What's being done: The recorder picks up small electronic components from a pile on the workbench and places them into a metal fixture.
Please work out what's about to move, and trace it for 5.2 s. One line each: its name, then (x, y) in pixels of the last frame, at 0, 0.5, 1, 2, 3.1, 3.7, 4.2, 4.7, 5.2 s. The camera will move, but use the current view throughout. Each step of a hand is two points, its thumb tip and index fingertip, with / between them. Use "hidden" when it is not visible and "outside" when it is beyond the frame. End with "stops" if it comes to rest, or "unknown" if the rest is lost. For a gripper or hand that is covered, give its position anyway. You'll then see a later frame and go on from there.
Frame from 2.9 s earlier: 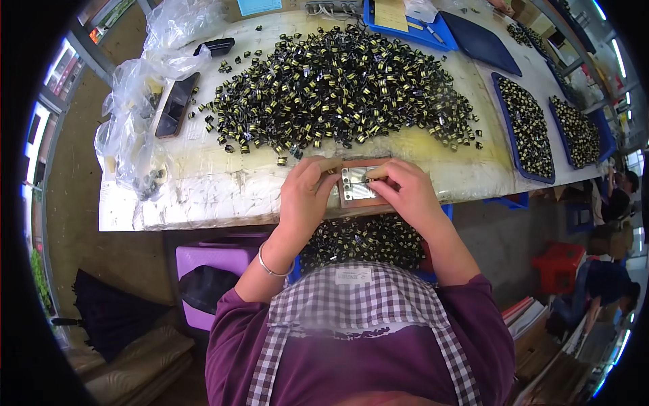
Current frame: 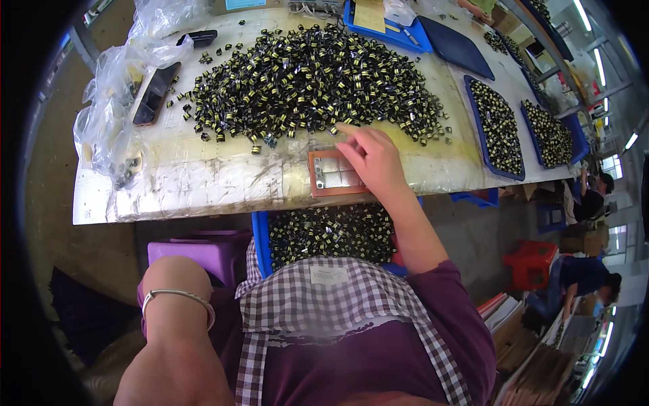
small black and yellow component: (334, 130) (333, 132) (341, 139) (341, 173) hidden hidden hidden hidden hidden
small black and yellow component: hidden hidden hidden hidden (351, 132) (348, 145) (361, 145) (364, 146) (379, 148)
right hand: (339, 150)/(341, 136) (336, 142)/(340, 130) (339, 143)/(343, 133) (344, 177)/(345, 168) (353, 136)/(356, 128) (352, 147)/(355, 138) (365, 155)/(370, 147) (372, 148)/(375, 141) (389, 151)/(386, 139)

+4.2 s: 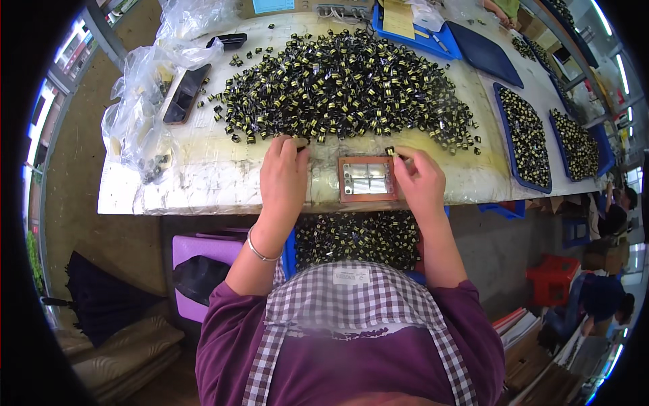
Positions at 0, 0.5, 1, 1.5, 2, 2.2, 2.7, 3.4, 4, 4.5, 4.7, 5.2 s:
small black and yellow component: (390, 151) (393, 152) (409, 155) (391, 171) (385, 172) (377, 174) hidden hidden hidden hidden hidden hidden
left hand: (306, 149)/(301, 140) (304, 157)/(301, 152) (308, 167)/(306, 158) (370, 185)/(374, 174) (370, 183)/(373, 173) (368, 180)/(370, 173) (368, 179)/(370, 171) (376, 209)/(380, 194) (202, 396)/(210, 378) (178, 370)/(188, 348) (167, 356)/(178, 333) (147, 312)/(164, 291)
right hand: (394, 162)/(399, 154) (401, 155)/(405, 148) (418, 158)/(416, 146) (394, 173)/(395, 159) (393, 175)/(393, 163) (387, 174)/(387, 165) (380, 168)/(380, 159) (376, 162)/(378, 153) stops

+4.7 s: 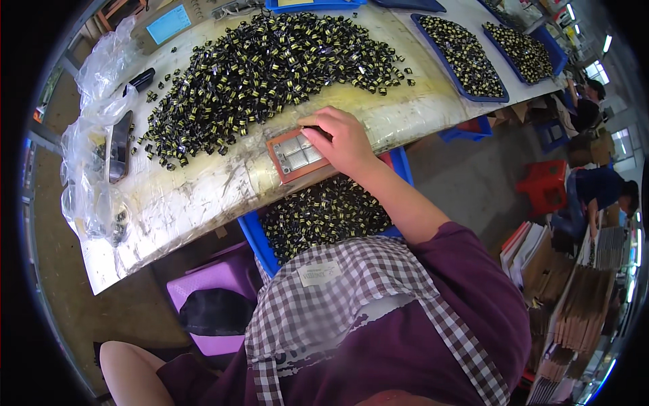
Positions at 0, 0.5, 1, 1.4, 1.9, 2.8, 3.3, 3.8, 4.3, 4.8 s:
small black and yellow component: (314, 128) (312, 131) (311, 132) (309, 132) (308, 133) (302, 135) (299, 136) (307, 133) (302, 146) (301, 150)
left hand: (174, 395)/(170, 369) (139, 358)/(141, 333) (109, 324)/(117, 301) (119, 284)/(127, 262) (122, 244)/(127, 224) unknown
right hand: (304, 133)/(302, 122) (304, 134)/(301, 124) (304, 136)/(299, 126) (308, 131)/(303, 121) (306, 137)/(305, 128) (311, 136)/(307, 125) (304, 142)/(301, 130) (312, 138)/(306, 126) (310, 148)/(308, 139) (313, 153)/(307, 145)

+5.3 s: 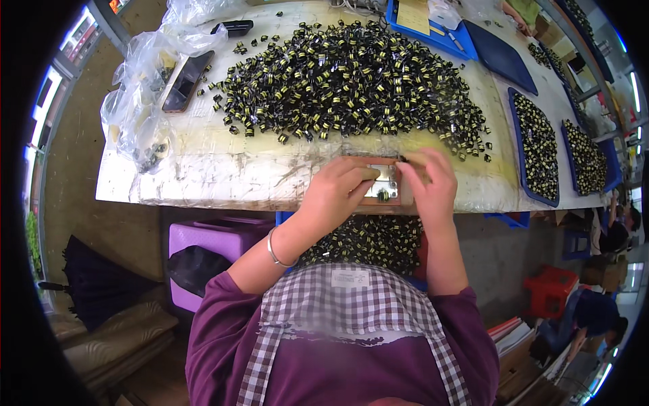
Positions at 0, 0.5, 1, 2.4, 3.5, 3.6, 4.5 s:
small black and yellow component: (402, 159) (395, 161) (369, 181) (373, 182) hidden hidden hidden
left hand: (370, 182)/(373, 174) (371, 186)/(376, 176) (338, 151)/(333, 136) (362, 179)/(370, 164) (333, 154)/(333, 149) (327, 145)/(327, 140) (375, 184)/(380, 174)
right hand: (397, 171)/(400, 159) (393, 164)/(395, 149) (374, 183)/(377, 177) (386, 185)/(383, 175) (378, 184)/(378, 175) (377, 185)/(378, 176) (377, 154)/(378, 145)

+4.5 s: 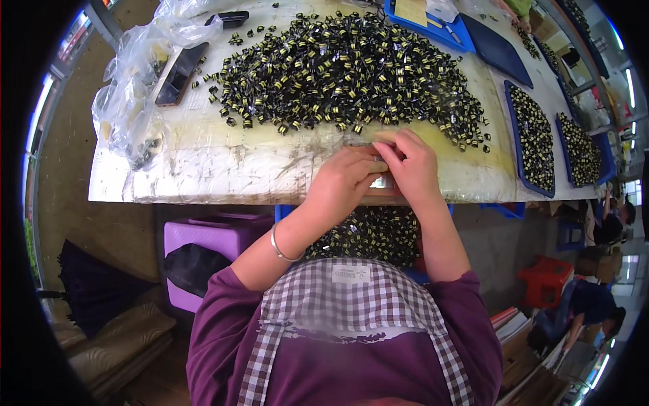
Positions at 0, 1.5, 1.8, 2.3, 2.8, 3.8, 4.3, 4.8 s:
small black and yellow component: hidden (373, 168) (375, 173) (379, 182) (382, 190) (382, 190) (382, 190) hidden
small black and yellow component: hidden hidden (399, 121) (403, 146) (402, 148) (392, 160) (374, 168) (387, 192)
left hand: (377, 175)/(383, 164) (362, 168)/(369, 158) (378, 176)/(383, 168) (370, 176)/(376, 165) (402, 104)/(408, 67) (361, 159)/(367, 143) (367, 165)/(374, 151) (377, 175)/(382, 166)
right hand: (379, 145)/(380, 136) (384, 171)/(383, 164) (392, 125)/(403, 122) (395, 146)/(398, 138) (386, 147)/(391, 138) (391, 167)/(394, 156) (379, 175)/(381, 167) (393, 137)/(403, 129)

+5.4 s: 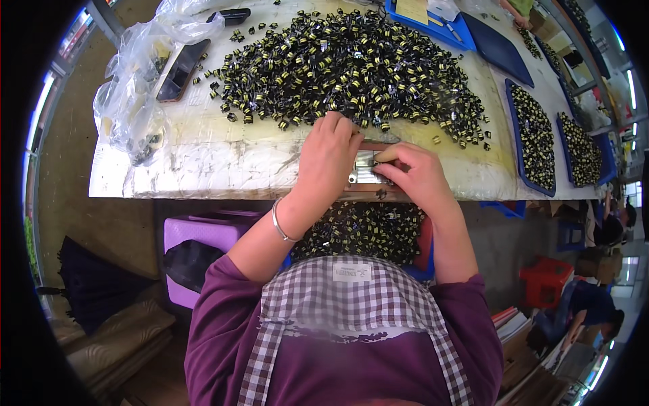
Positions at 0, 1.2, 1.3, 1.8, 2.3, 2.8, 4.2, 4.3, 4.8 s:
small black and yellow component: (376, 162) (391, 183) (391, 183) hidden hidden hidden hidden hidden hidden
small black and yellow component: hidden (394, 129) (398, 139) (386, 152) (373, 164) (391, 186) hidden hidden hidden
small black and yellow component: (437, 140) (437, 140) (437, 140) (437, 140) (437, 140) (425, 148) hidden hidden hidden
small black and yellow component: hidden hidden hidden hidden hidden hidden (378, 122) (382, 121) (393, 141)
left hand: (357, 134)/(354, 125) (377, 170)/(382, 160) (376, 171)/(382, 161) (371, 167)/(377, 156) (363, 158)/(369, 149) (376, 170)/(385, 161) stops
right hand: (379, 169)/(381, 161) (388, 138)/(394, 127) (396, 144)/(400, 132) (385, 162)/(382, 154) (381, 170)/(379, 162) (419, 149)/(426, 143) (376, 127)/(384, 120) (377, 127)/(383, 119) (397, 146)/(401, 139)

